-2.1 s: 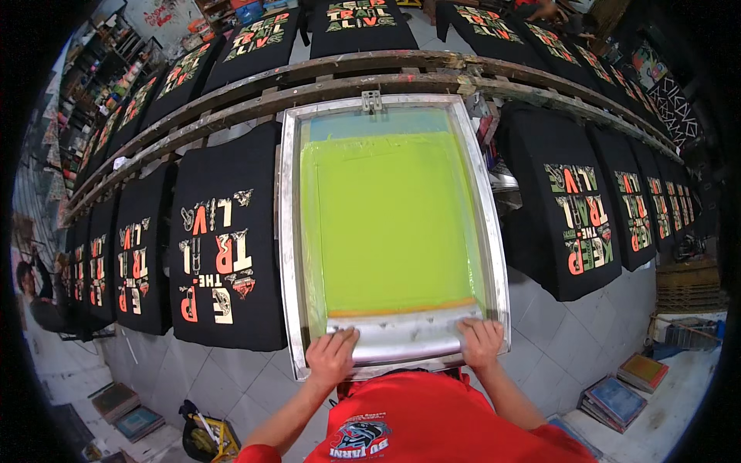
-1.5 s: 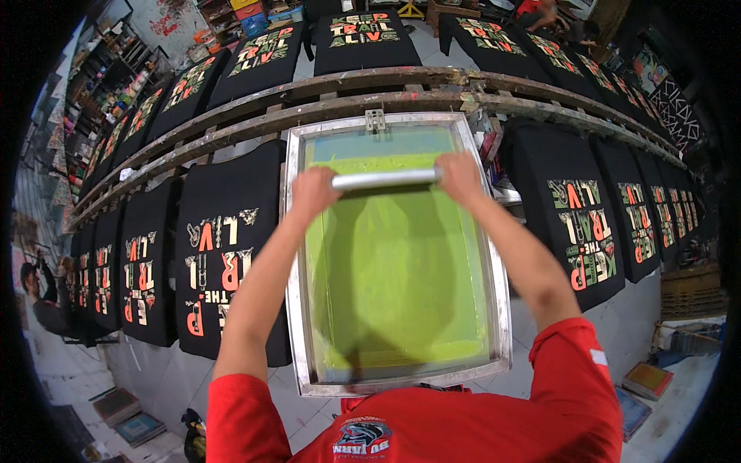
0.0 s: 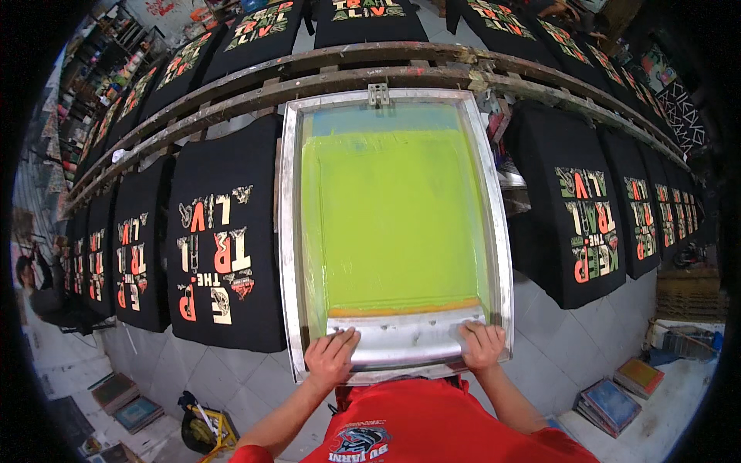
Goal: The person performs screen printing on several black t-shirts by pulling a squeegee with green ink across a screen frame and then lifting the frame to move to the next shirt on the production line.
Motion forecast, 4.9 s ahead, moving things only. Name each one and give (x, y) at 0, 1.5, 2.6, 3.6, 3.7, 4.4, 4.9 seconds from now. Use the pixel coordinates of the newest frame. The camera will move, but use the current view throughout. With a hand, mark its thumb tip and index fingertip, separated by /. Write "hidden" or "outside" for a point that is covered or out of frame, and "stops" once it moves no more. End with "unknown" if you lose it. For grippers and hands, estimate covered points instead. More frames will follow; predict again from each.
aluminum screen frame with green ink: (394, 222) (394, 222) (394, 222) (391, 228) (394, 226) (371, 222) (270, 237)
aluminum-handled squeegee: (406, 337) (408, 337) (404, 329) (407, 355) (410, 356) (402, 373) (282, 375)
left hand: (346, 348)/(357, 334) (351, 352)/(358, 336) (338, 345)/(348, 335) (290, 346)/(298, 354) (290, 342)/(294, 351) (279, 349)/(283, 355) (196, 347)/(204, 354)
right hand: (466, 340)/(465, 329) (465, 341)/(465, 328) (469, 332)/(462, 322) (508, 313)/(508, 309) (516, 308)/(515, 303) (507, 289)/(505, 291) (374, 311)/(386, 302)

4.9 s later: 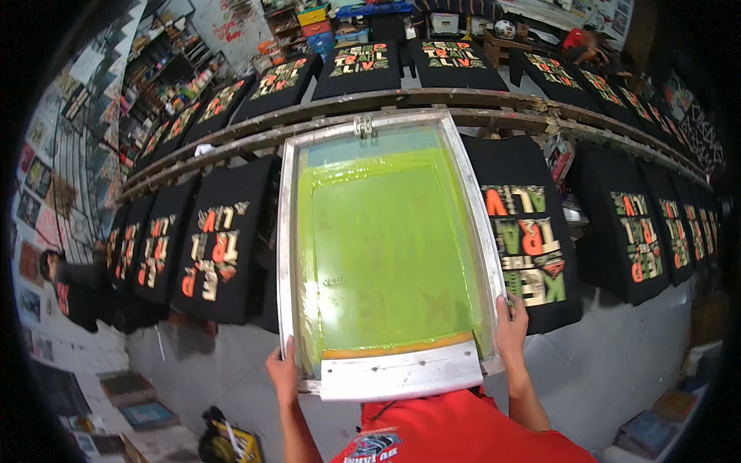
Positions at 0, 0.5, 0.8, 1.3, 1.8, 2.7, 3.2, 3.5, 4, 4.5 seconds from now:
aluminum screen frame with green ink: (387, 243) (353, 243) (356, 239) (357, 241) (361, 243) (355, 243) stops
aluminum-handled squeegee: (401, 369) (334, 356) (337, 351) (340, 353) (332, 349) (337, 339) (339, 232) (342, 171) (338, 293) (326, 348)
left hand: (291, 341)/(294, 352) (253, 311)/(255, 319) (256, 307)/(259, 312) (260, 309)/(262, 309) (247, 302)/(248, 295) (286, 336)/(291, 329) (291, 231)/(297, 223) (306, 176)/(306, 168) (294, 291)/(294, 280) (281, 350)/(287, 334)
right hand: (500, 299)/(505, 296) (439, 303)/(447, 308) (439, 299)/(449, 304) (434, 306)/(455, 299) (370, 372)/(371, 365) (386, 344)/(386, 338) (394, 232)/(389, 223) (390, 165)/(385, 162) (398, 305)/(392, 292) (390, 363)/(386, 355)

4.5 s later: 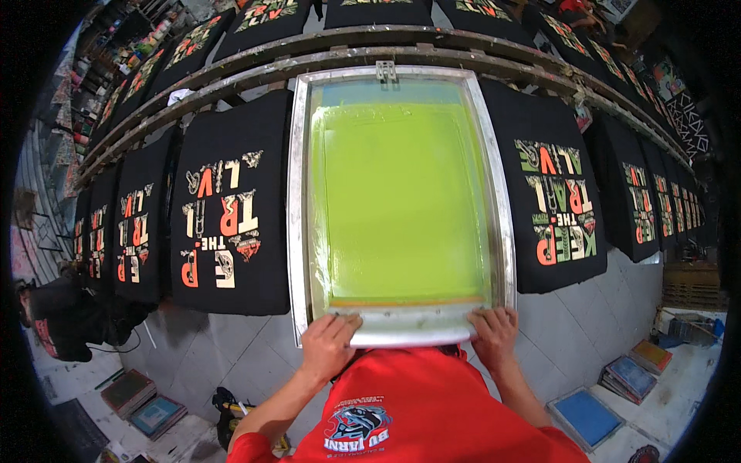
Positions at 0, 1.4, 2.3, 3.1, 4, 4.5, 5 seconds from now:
aluminum-handled squeegee: (408, 324) (396, 138) (407, 322) (396, 107) (407, 325) (407, 316) (406, 324)
left hand: (349, 338)/(359, 319) (344, 146)/(341, 134) (354, 340)/(361, 317) (348, 124)/(337, 108) (358, 345)/(346, 330) (290, 309)/(296, 324) (287, 284)/(291, 289)
right hand: (475, 327)/(472, 320) (455, 139)/(451, 136) (467, 326)/(467, 316) (445, 122)/(451, 104) (453, 342)/(466, 317) (505, 282)/(511, 289) (508, 253)/(508, 259)

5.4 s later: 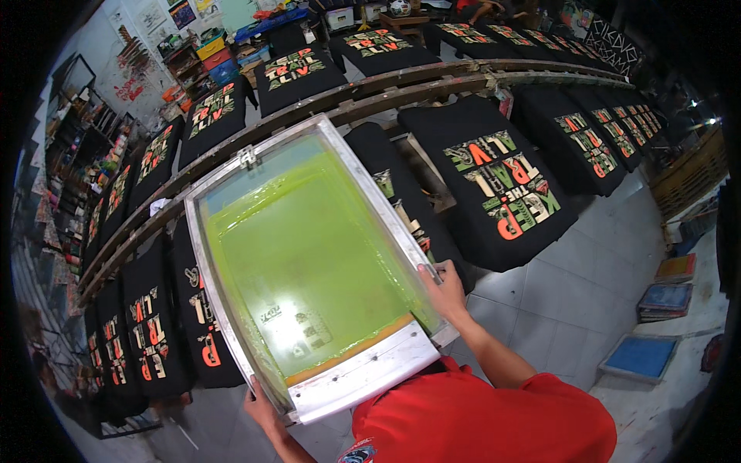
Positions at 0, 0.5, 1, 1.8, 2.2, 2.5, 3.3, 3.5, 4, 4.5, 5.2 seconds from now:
aluminum screen frame with green ink: (310, 262) (249, 288) (255, 283) (252, 286) (255, 285) (259, 284) (244, 290) stops
aluminum-handled squeegee: (361, 372) (267, 399) (265, 388) (258, 388) (259, 388) (257, 388) (246, 382) (242, 374) (206, 238) (238, 340) (253, 392)
left hand: (251, 378)/(263, 382) (194, 385)/(204, 389) (197, 370)/(204, 372) (196, 373)/(202, 375) (200, 371)/(204, 371) (198, 371)/(197, 368) (226, 397)/(218, 380) (217, 386)/(213, 373) (185, 258)/(182, 249) (216, 357)/(207, 343) (230, 408)/(223, 391)
right hand: (419, 270)/(434, 270) (315, 326)/(335, 321) (319, 318)/(338, 320) (313, 321)/(330, 322) (308, 329)/(324, 316) (288, 394)/(281, 380) (285, 374)/(280, 369) (282, 363)/(276, 359) (238, 222)/(232, 218) (279, 332)/(272, 324) (296, 389)/(291, 382)

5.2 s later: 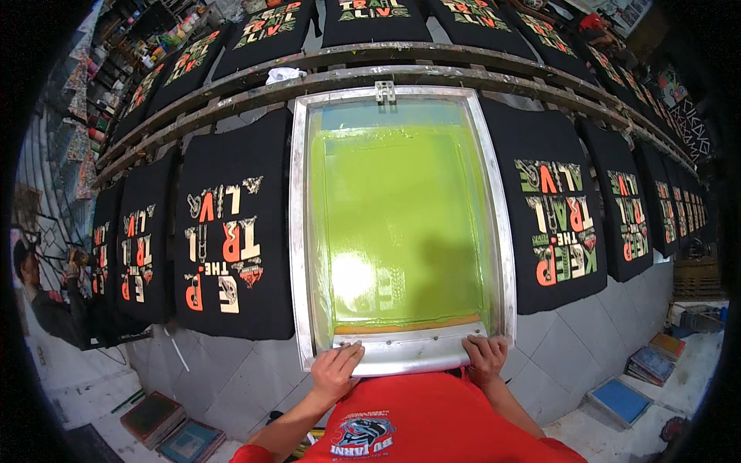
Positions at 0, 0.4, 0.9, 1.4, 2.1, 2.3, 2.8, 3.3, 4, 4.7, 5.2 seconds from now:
aluminum screen frame with green ink: (401, 218) (401, 218) (401, 218) (401, 218) (401, 218) (401, 218) (401, 218) (401, 218) (400, 218) (399, 205) (512, 235)
aluminum-handled squeegee: (409, 350) (400, 234) (388, 128) (405, 293) (407, 346) (405, 305) (393, 131) (404, 329) (405, 342) (406, 332) (491, 368)
left hand: (355, 367)/(362, 346) (350, 252)/(352, 232) (350, 141)/(338, 124) (352, 306)/(352, 284) (355, 365)/(361, 344) (352, 323)/(358, 302) (344, 151)/(336, 137) (345, 344)/(353, 327) (298, 341)/(300, 344) (294, 298)/(299, 309) (421, 327)/(405, 326)
right hand: (469, 348)/(466, 340) (463, 236)/(457, 227) (439, 134)/(441, 120) (467, 296)/(466, 286) (466, 349)/(464, 337) (466, 310)/(463, 296) (446, 139)/(444, 125) (464, 329)/(459, 320) (505, 326)/(521, 315) (517, 267)/(512, 270) (588, 333)/(578, 334)

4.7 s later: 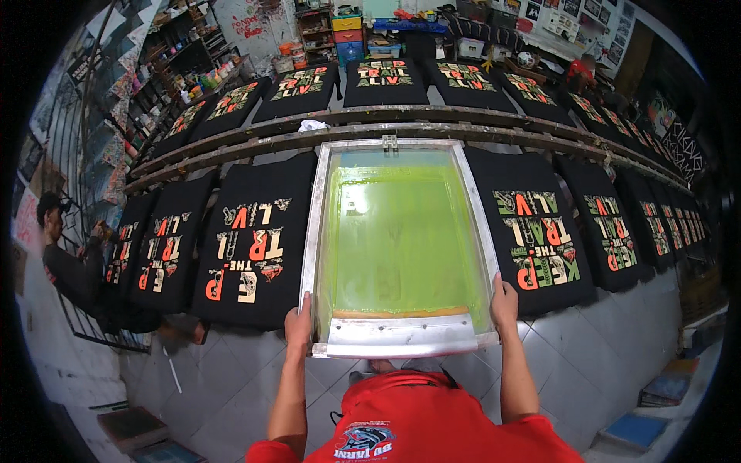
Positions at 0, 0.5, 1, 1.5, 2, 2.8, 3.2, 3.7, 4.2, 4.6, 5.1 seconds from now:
aluminum screen frame with green ink: (399, 237) (497, 258) (551, 324) (497, 292) (324, 268) (283, 247) stops
aluminum-handled squeegee: (401, 332) (482, 369) (499, 406) (457, 393) (305, 382) (249, 335) (245, 331) (242, 331) (232, 326) (231, 312) (235, 266)
left hand: (305, 293)/(306, 312) (412, 316)/(399, 323) (484, 333)/(463, 334) (398, 330)/(385, 335) (228, 340)/(233, 350) (193, 302)/(198, 310) (193, 298)/(197, 306) (196, 297)/(201, 298) (186, 294)/(188, 282) (204, 315)/(203, 305) (209, 269)/(208, 260)
right hand: (498, 273)/(497, 283) (579, 334)/(571, 342) (586, 415)/(574, 421) (561, 380)/(554, 390) (417, 334)/(422, 342) (332, 292)/(346, 304) (323, 293)/(338, 305) (303, 303)/(324, 297) (262, 347)/(263, 340) (267, 318)/(266, 311) (276, 263)/(273, 259)

